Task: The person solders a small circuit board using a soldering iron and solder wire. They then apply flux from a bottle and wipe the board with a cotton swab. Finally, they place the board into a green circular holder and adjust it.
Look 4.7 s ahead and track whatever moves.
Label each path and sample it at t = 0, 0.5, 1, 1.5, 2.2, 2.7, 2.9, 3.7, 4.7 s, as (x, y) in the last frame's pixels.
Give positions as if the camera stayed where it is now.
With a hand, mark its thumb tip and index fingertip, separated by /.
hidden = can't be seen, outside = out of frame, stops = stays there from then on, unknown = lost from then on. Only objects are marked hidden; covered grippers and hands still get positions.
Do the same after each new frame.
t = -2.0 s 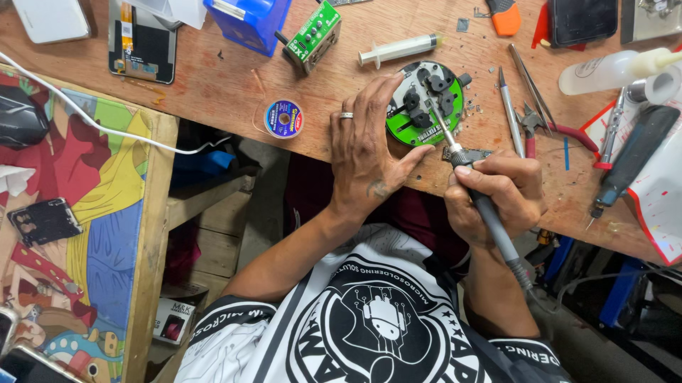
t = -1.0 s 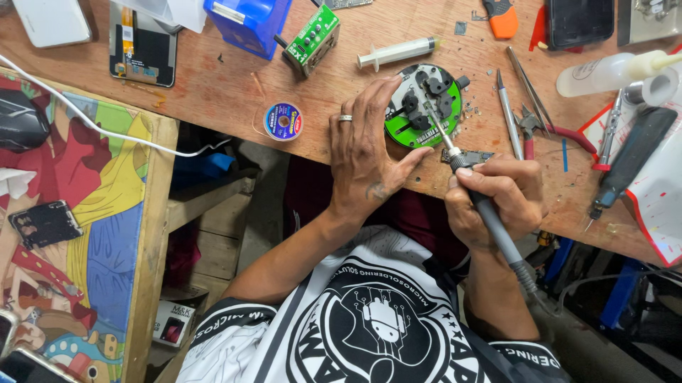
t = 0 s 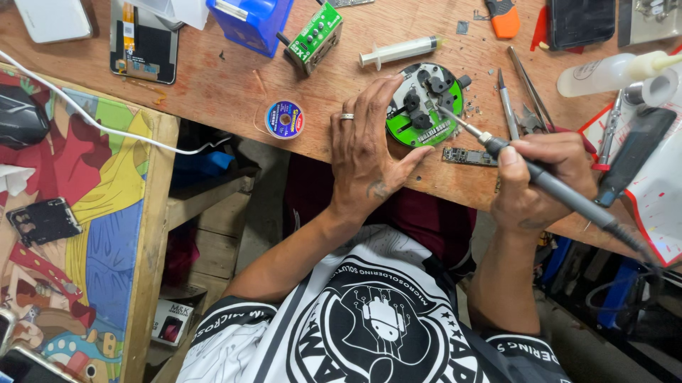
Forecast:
grey soldering iron: (541, 178) (538, 169) (533, 169) (530, 174) (527, 175) (525, 175) (529, 174) (522, 178) (522, 178)
right hand: (508, 148)/(520, 148) (510, 140)/(518, 146) (505, 141)/(513, 145) (500, 145)/(512, 147) (497, 147)/(507, 149) (494, 146)/(504, 148) stops

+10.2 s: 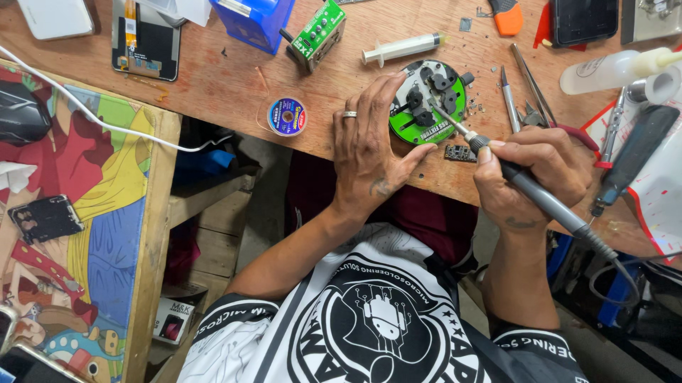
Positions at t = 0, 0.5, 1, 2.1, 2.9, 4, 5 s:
grey soldering iron: (522, 179) (521, 176) (522, 175) (521, 176) (520, 179) (526, 176) (540, 164)
left hand: (437, 149)/(397, 74) (436, 149)/(398, 73) (438, 148)/(400, 74) (438, 148)/(398, 74) (438, 148)/(398, 74) (437, 148)/(395, 72) (280, 94)/(275, 88)
right hand: (493, 147)/(504, 145) (490, 144)/(502, 144) (486, 145)/(499, 144) (487, 156)/(502, 149) (488, 156)/(501, 151) (491, 154)/(505, 148) (533, 163)/(548, 162)

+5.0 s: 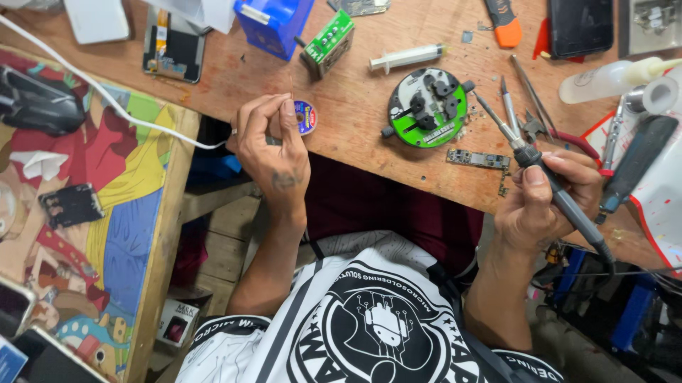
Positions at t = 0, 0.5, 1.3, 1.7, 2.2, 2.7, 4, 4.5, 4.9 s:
grey soldering iron: (541, 172) (534, 172) (535, 169) (529, 168) (528, 170) (525, 169) (524, 170) (523, 176) (522, 177)
small blue spool of solder wick: (302, 117) (372, 136) hidden hidden hidden hidden hidden hidden hidden
left hand: (290, 99)/(286, 94) (401, 123)/(400, 116) (419, 118)/(406, 116) (413, 117)/(402, 120) (414, 118)/(405, 119) (422, 120)/(409, 117) (419, 122)/(410, 122) stops
right hand: (534, 171)/(550, 170) (523, 169)/(541, 161) (516, 146)/(521, 153) (508, 148)/(517, 152) (507, 150)/(517, 152) (506, 150)/(516, 153) (503, 146)/(511, 156) (502, 153)/(513, 157) (503, 154)/(513, 162)

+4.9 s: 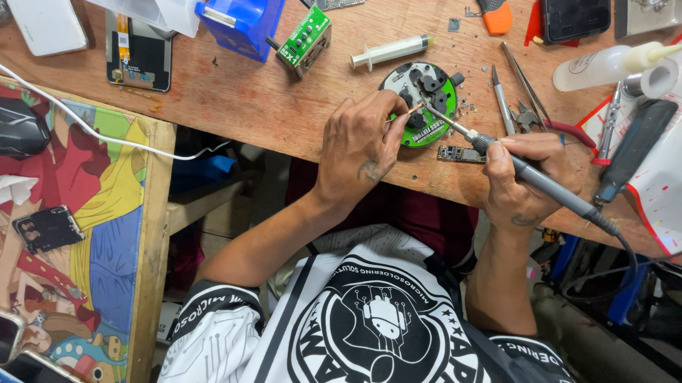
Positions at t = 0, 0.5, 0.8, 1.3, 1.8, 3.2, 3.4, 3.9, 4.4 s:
right hand: (498, 145)/(508, 152) (511, 147)/(524, 151) (504, 145)/(514, 152) (500, 144)/(510, 151) (499, 144)/(508, 151) (499, 146)/(509, 151) (496, 147)/(507, 152) stops

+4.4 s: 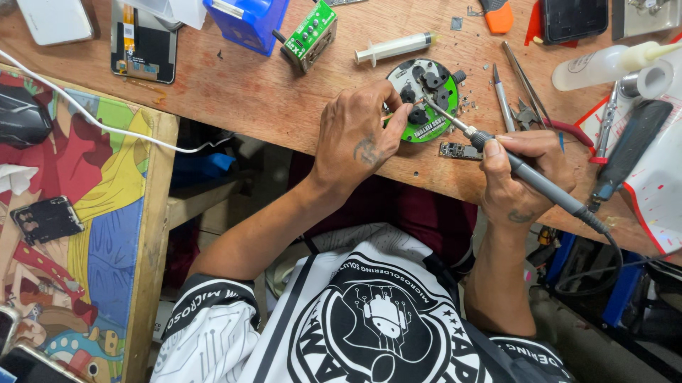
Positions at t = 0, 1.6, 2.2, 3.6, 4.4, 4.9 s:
grey soldering iron: (514, 163) hidden (539, 168) (517, 162) stops

